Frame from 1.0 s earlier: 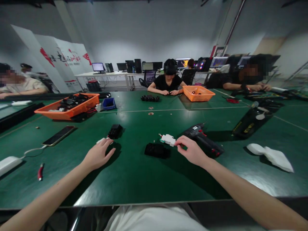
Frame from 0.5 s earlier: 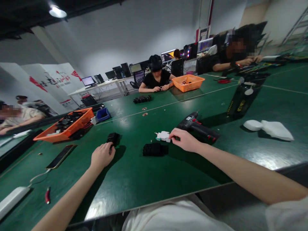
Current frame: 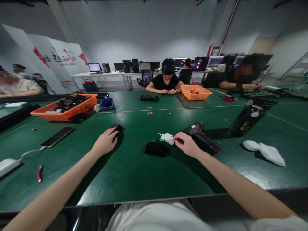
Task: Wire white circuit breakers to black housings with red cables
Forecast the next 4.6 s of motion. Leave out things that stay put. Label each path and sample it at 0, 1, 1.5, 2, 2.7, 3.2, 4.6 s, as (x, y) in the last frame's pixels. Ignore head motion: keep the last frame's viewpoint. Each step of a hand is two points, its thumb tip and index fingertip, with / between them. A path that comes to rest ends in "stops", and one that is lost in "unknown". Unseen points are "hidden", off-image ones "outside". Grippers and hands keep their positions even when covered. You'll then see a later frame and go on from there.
short red cable: (40, 173) (40, 173) (73, 153) (100, 136) (149, 137) (147, 139) (147, 139)
black housing: (117, 130) (113, 133) (113, 133) (113, 133) (113, 133) (114, 132) (109, 142)
white circuit breaker: hidden (104, 143) (104, 143) (104, 143) (104, 143) hidden (84, 151)
short red cable: hidden hidden (101, 150) (101, 150) (101, 150) hidden (77, 162)
left hand: (118, 138)/(119, 132) (107, 133)/(105, 127) unknown

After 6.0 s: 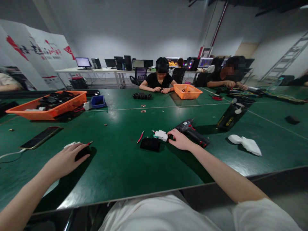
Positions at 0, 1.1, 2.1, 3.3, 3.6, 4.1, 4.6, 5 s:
black housing: (81, 153) (69, 152) stops
white circuit breaker: (71, 146) (58, 151) stops
left hand: (89, 154)/(88, 144) (109, 128)/(110, 124) (98, 132)/(99, 135) (94, 129)/(93, 129) (93, 128)/(92, 129) (141, 147)/(146, 137) (140, 148)/(145, 138) (139, 148)/(142, 139)

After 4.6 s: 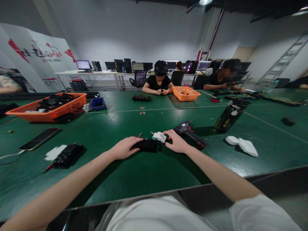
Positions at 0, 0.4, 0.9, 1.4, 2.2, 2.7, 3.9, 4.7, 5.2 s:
white circuit breaker with orange switch: (160, 137) (160, 136) (153, 156) (150, 159) stops
black housing: (148, 146) (143, 145) stops
short red cable: (140, 136) (140, 136) (140, 136) (140, 136) (140, 136) (140, 136) (140, 136) (136, 138) (134, 139)
short red cable: hidden hidden (156, 135) (156, 135) (154, 131) (154, 129) (156, 130) (160, 129) (160, 129)
left hand: (138, 149)/(143, 140) (138, 149)/(140, 140) (136, 148)/(140, 140) (137, 147)/(140, 139) (135, 146)/(140, 137) (135, 145)/(140, 136) (103, 123)/(105, 125) (131, 141)/(133, 139) (129, 140)/(124, 144)
right hand: (166, 143)/(162, 134) (163, 142)/(163, 133) (159, 164)/(152, 147) (159, 149)/(156, 143) (162, 134)/(162, 135) (162, 134)/(162, 136) (162, 135)/(164, 136) (162, 133)/(163, 132) (163, 133)/(163, 133)

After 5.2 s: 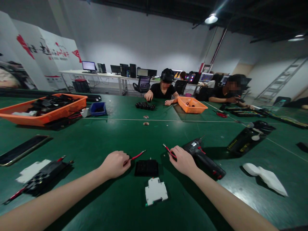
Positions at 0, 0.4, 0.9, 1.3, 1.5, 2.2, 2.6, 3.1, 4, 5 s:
white circuit breaker with orange switch: (156, 191) (156, 191) (156, 191) (156, 191) (156, 191) (156, 191) (156, 191) (156, 190) (145, 172) (143, 169)
black housing: (146, 168) (146, 168) (146, 168) (146, 168) (146, 168) (145, 168) (140, 155) (137, 149) (156, 142) (156, 142)
short red cable: (136, 157) (137, 155) (143, 154) (144, 153) (155, 150) (160, 148) (170, 151) (174, 152) (174, 152) (170, 152)
left hand: (130, 160)/(124, 166) (128, 157)/(126, 160) (131, 159)/(134, 158) (131, 160)/(136, 158) (132, 159)/(140, 150) (135, 172)/(144, 161) (134, 160)/(136, 150) (133, 154)/(133, 146) (137, 161)/(141, 154) (134, 171)/(137, 167)
right hand: (171, 155)/(171, 154) (172, 155)/(172, 154) (172, 155)/(171, 155) (172, 155)/(171, 155) (172, 155)/(171, 154) (163, 164)/(159, 154) (169, 162)/(168, 157) (162, 198)/(160, 178) (148, 178)/(146, 163) (174, 154)/(174, 155)

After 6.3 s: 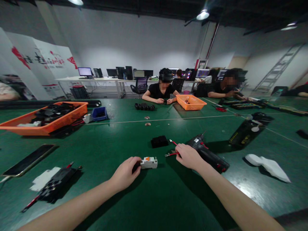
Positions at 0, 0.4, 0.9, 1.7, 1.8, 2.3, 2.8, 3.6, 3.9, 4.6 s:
white circuit breaker with orange switch: (149, 163) (149, 163) (149, 163) (152, 168) (152, 168) (154, 168) (151, 168) (159, 159) (159, 159) (154, 169)
short red cable: (172, 155) (171, 154) (171, 154) (165, 154) (165, 154) (162, 152) (148, 170) (143, 161) (143, 162) (139, 172)
left hand: (140, 167)/(142, 163) (140, 167)/(142, 162) (140, 167)/(143, 162) (141, 172)/(146, 166) (142, 171)/(146, 166) (143, 173)/(147, 168) (142, 173)/(146, 169) (139, 163)/(143, 161) (140, 165)/(143, 162) (142, 173)/(146, 167)
right hand: (179, 153)/(178, 153) (177, 153)/(176, 154) (176, 154)/(176, 154) (170, 155)/(169, 153) (171, 157)/(168, 151) (169, 153)/(169, 154) (155, 174)/(153, 170) (161, 163)/(160, 156) (161, 163)/(160, 157) (156, 175)/(156, 170)

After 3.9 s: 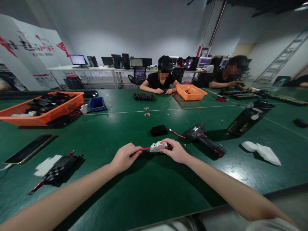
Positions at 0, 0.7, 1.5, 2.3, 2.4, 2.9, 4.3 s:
white circuit breaker with orange switch: (158, 146) (154, 156) (153, 158) stops
short red cable: (143, 150) (139, 159) (139, 160) (140, 159) (140, 158) (138, 158) (138, 160)
black and red cordless screwdriver: (204, 139) (204, 139) (204, 139) (201, 136) (200, 136) (208, 141) (183, 174)
left hand: (140, 152)/(143, 150) (142, 160)/(146, 154) (144, 162)/(146, 157) (144, 160)/(147, 156) (143, 160)/(147, 156) stops
right hand: (161, 150)/(159, 145) (156, 161)/(156, 157) (154, 164)/(153, 158) (197, 141)/(203, 139) (195, 139)/(203, 138) (200, 135)/(198, 139) (167, 153)/(168, 172)

